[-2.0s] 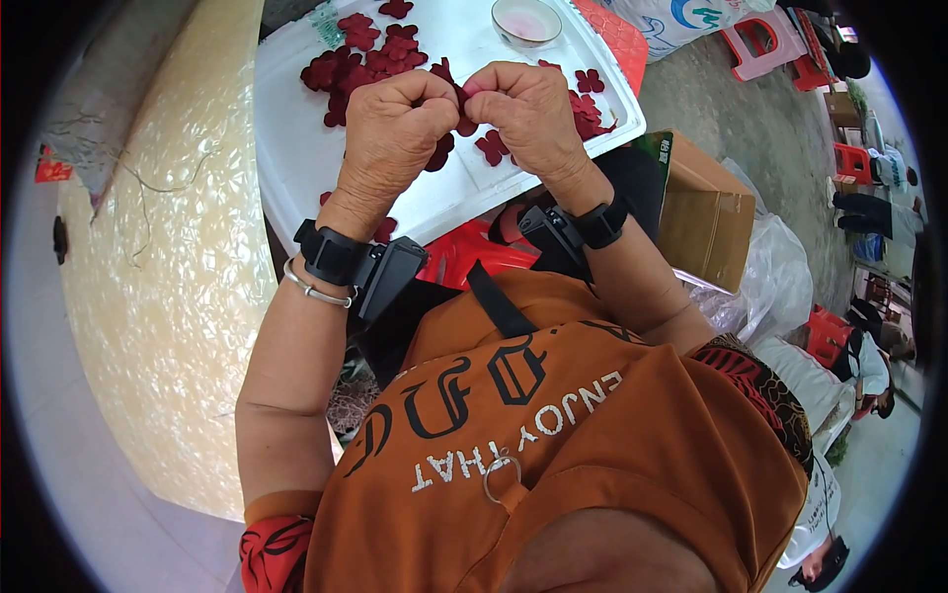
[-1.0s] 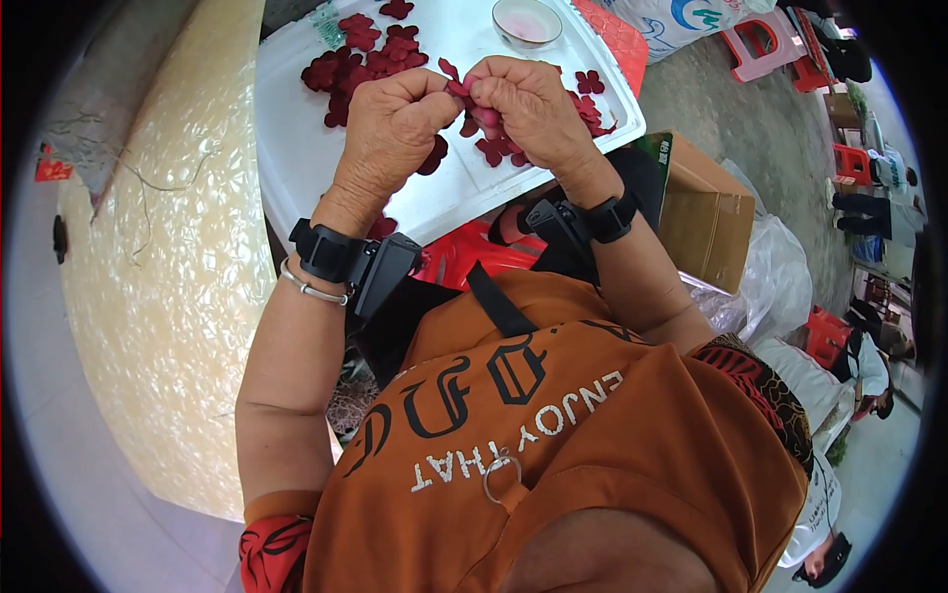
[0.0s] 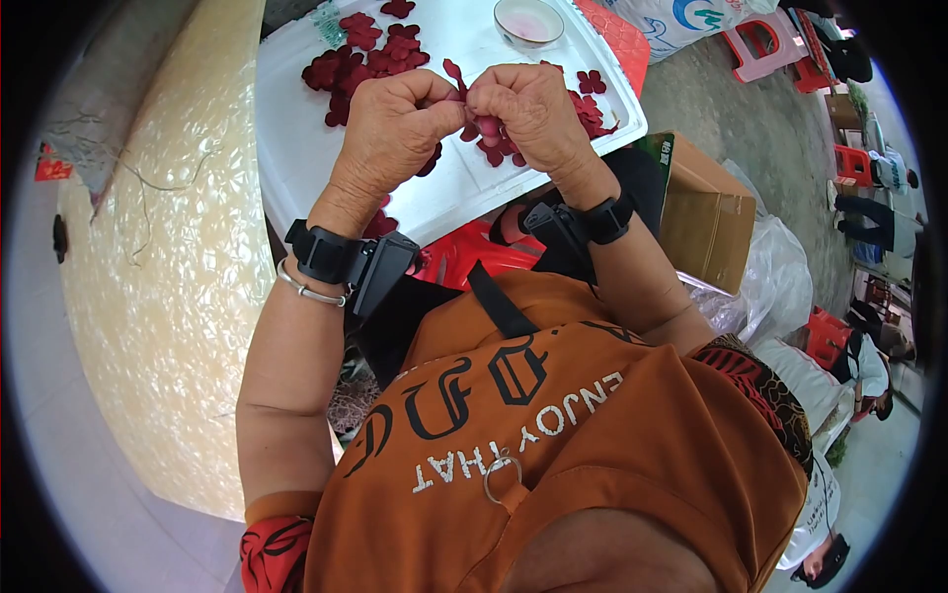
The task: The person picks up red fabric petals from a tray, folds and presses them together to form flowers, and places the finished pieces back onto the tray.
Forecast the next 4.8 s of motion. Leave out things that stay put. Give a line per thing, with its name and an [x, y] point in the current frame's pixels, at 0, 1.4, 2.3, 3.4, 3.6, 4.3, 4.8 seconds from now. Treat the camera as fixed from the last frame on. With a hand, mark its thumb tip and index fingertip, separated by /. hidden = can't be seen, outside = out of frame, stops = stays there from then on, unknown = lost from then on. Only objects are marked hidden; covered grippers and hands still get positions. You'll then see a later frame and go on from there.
stack of red fabric petals: [431, 160] [422, 168] [433, 149] [407, 117] [405, 111] [393, 107] [403, 128]
red fabric petal: hidden hidden [458, 148] [458, 148] [458, 148] [456, 158] [462, 125]
left hand: [465, 108]/[456, 113] [459, 115]/[453, 120] [468, 101]/[464, 91] [412, 63]/[404, 63] [411, 61]/[404, 59] [407, 49]/[406, 54] [436, 91]/[430, 82]
right hand: [473, 94]/[471, 112] [568, 68]/[561, 74] [493, 89]/[488, 96] [469, 138]/[471, 123] [469, 136]/[471, 126] [453, 147]/[452, 133] [466, 116]/[463, 106]

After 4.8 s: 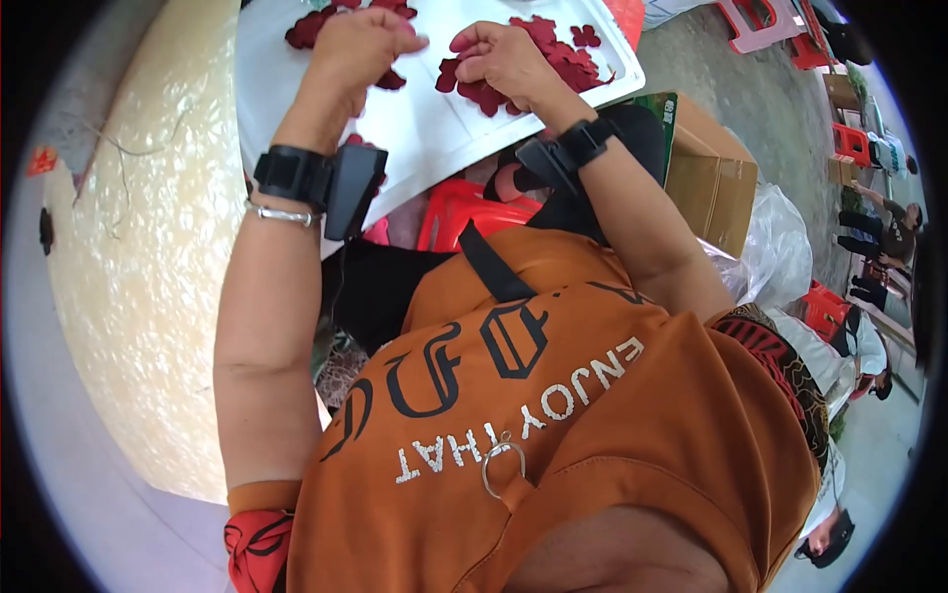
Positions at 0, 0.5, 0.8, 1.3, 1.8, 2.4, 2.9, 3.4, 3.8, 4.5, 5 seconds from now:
stack of red fabric petals: [390, 79] [423, 90] [424, 88] [432, 59] [464, 43] [464, 44] [462, 52] [462, 44] [473, 42] [474, 43] [470, 29]
red fabric petal: [452, 74] [468, 52] [474, 46] hidden hidden hidden hidden hidden hidden hidden hidden
left hand: [424, 40]/[418, 32] [458, 62]/[457, 57] [453, 42]/[452, 49] [428, 12]/[444, 31] [457, 44]/[460, 29] [453, 44]/[454, 18] [459, 54]/[456, 23] [467, 56]/[463, 26] [489, 71]/[462, 56] [498, 69]/[475, 58] [487, 68]/[458, 62]
right hand: [456, 68]/[453, 59] [473, 42]/[469, 39] [470, 30]/[464, 34] [495, 48]/[498, 21] [495, 37]/[485, 35] [487, 35]/[479, 34] [472, 52]/[472, 45] [468, 50]/[473, 49] [476, 32]/[482, 39] [483, 23]/[481, 28] [483, 24]/[470, 22]

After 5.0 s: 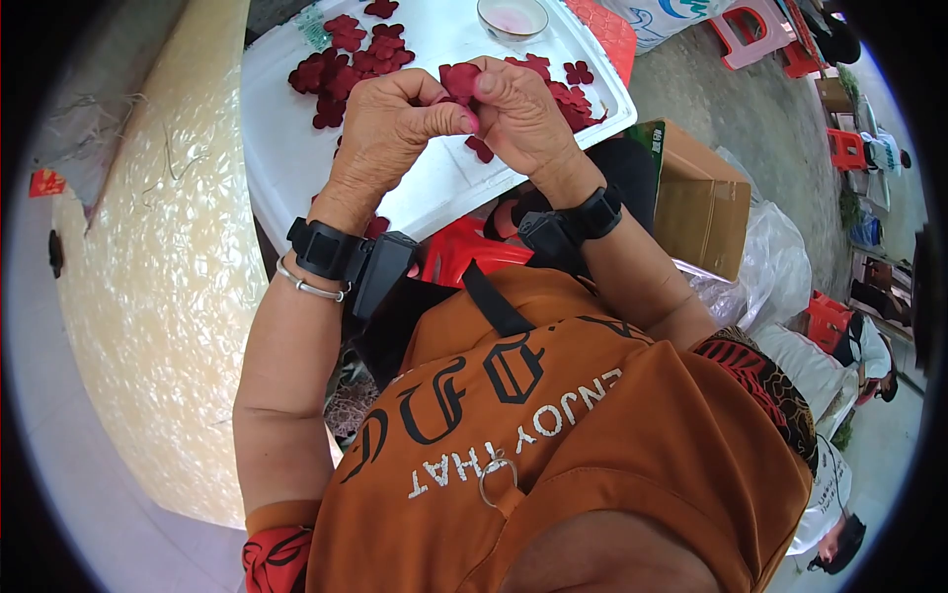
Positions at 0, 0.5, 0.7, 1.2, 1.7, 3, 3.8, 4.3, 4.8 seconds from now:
stack of red fabric petals: [461, 83] [471, 98] [491, 91] [503, 89] [487, 104] [468, 103] [469, 98] [471, 111] [473, 100]
red fabric petal: hidden hidden [435, 76] [446, 96] [451, 133] stops
left hand: [477, 122]/[450, 115] [467, 105]/[445, 115] [439, 83]/[427, 100] [444, 94]/[444, 106] [451, 96]/[440, 80] [465, 109]/[454, 81] [473, 109]/[465, 95] [463, 99]/[459, 89] [477, 111]/[473, 99]
right hand: [472, 78]/[460, 75] [473, 113]/[463, 91] [497, 102]/[490, 79] [506, 84]/[499, 73] [489, 88]/[492, 81] [480, 94]/[473, 94] [478, 91]/[478, 92] [475, 89]/[468, 85] [477, 96]/[477, 95]

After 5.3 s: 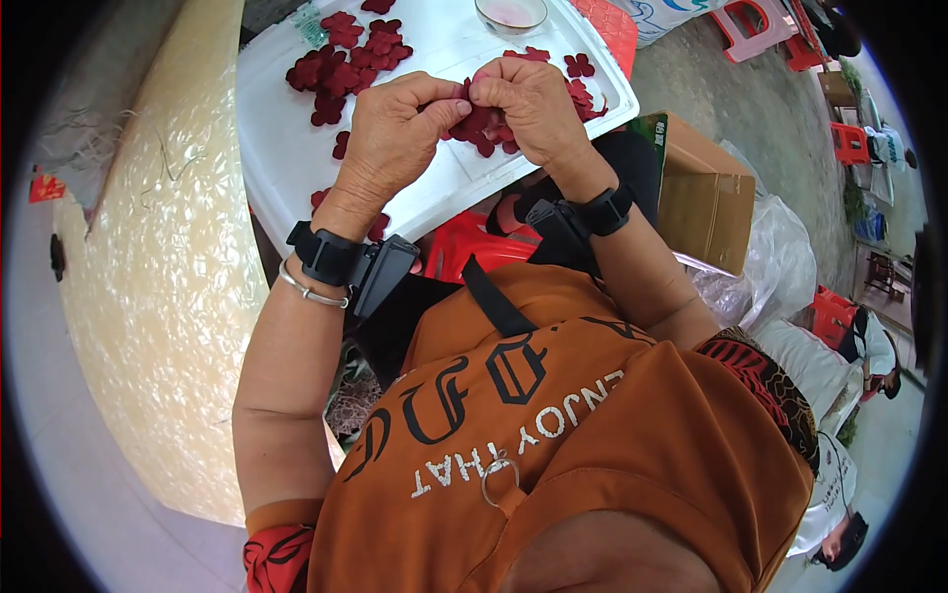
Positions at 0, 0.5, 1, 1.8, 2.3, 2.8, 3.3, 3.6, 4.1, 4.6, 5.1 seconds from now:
stack of red fabric petals: [468, 102] [467, 102] [463, 101] [459, 97] [456, 91] [456, 92] [457, 89] [454, 89] [454, 87] [457, 83] [455, 74]
left hand: [464, 105]/[464, 96] [464, 110]/[464, 98] [454, 99]/[455, 92] [448, 87]/[453, 85] [445, 84]/[451, 84] [446, 81]/[448, 85] [450, 82]/[454, 89] [444, 84]/[451, 88] [449, 91]/[451, 88] stops
right hand: [469, 86]/[469, 93] [472, 89]/[467, 97] [468, 81]/[464, 89] [471, 80]/[458, 82] [463, 76]/[453, 77] [462, 78]/[458, 73] [460, 71]/[457, 69] [461, 68]/[459, 65] [460, 77]/[461, 68] [460, 84]/[460, 71] [461, 76]/[464, 64]

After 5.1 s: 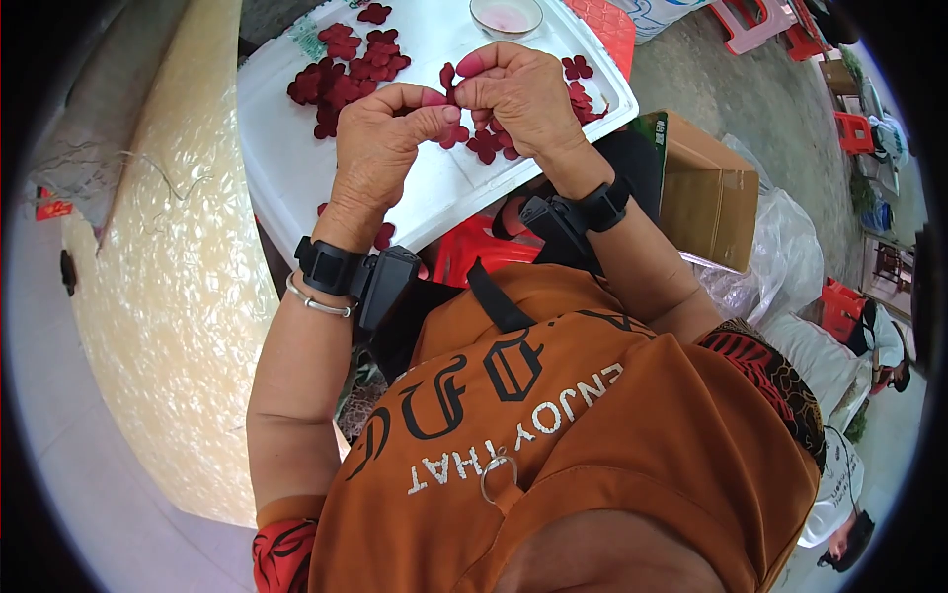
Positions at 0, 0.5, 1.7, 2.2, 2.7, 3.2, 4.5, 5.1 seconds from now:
stack of red fabric petals: [449, 86] [450, 93] [463, 83] [446, 95] [445, 95] [452, 100] stops
right hand: [455, 87]/[458, 75] [457, 89]/[459, 77] [485, 83]/[483, 67] [468, 87]/[473, 67] [455, 98]/[459, 90] [457, 92]/[455, 97] [462, 111]/[460, 112] [456, 107]/[450, 101]

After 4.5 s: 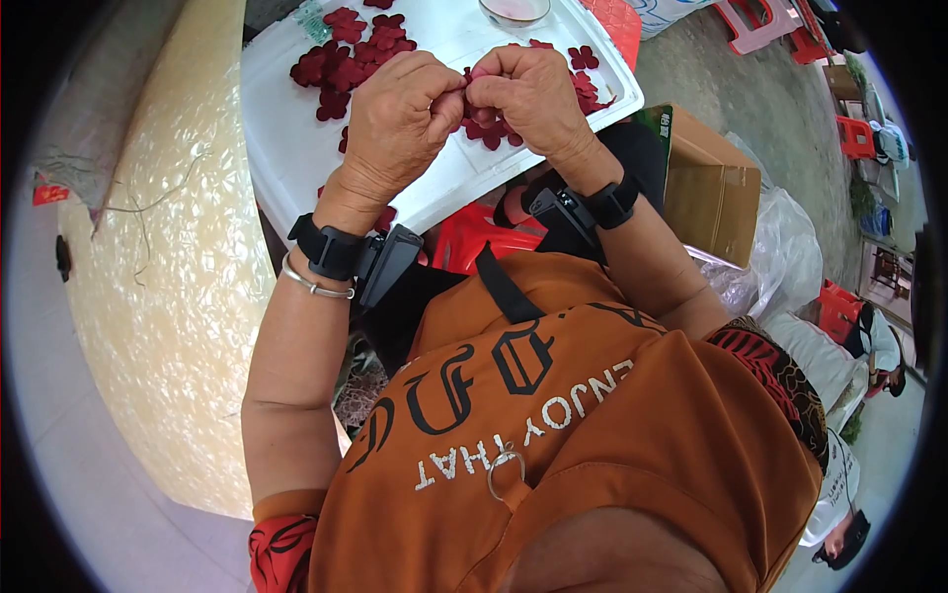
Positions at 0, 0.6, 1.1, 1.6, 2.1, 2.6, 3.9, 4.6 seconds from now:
stack of red fabric petals: [467, 89] [461, 85] [462, 85] [460, 81] [454, 83] [457, 86] [441, 80] hidden
left hand: [461, 92]/[455, 87] [448, 90]/[444, 83] [455, 95]/[450, 87] [448, 95]/[447, 88] [442, 90]/[439, 85] [449, 92]/[446, 89] [433, 68]/[432, 68] [420, 80]/[414, 67]
right hand: [474, 92]/[472, 93] [468, 88]/[462, 82] [470, 85]/[466, 85] [467, 88]/[461, 89] [460, 82]/[455, 82] [462, 85]/[457, 89] [522, 73]/[514, 55] [537, 82]/[539, 68]

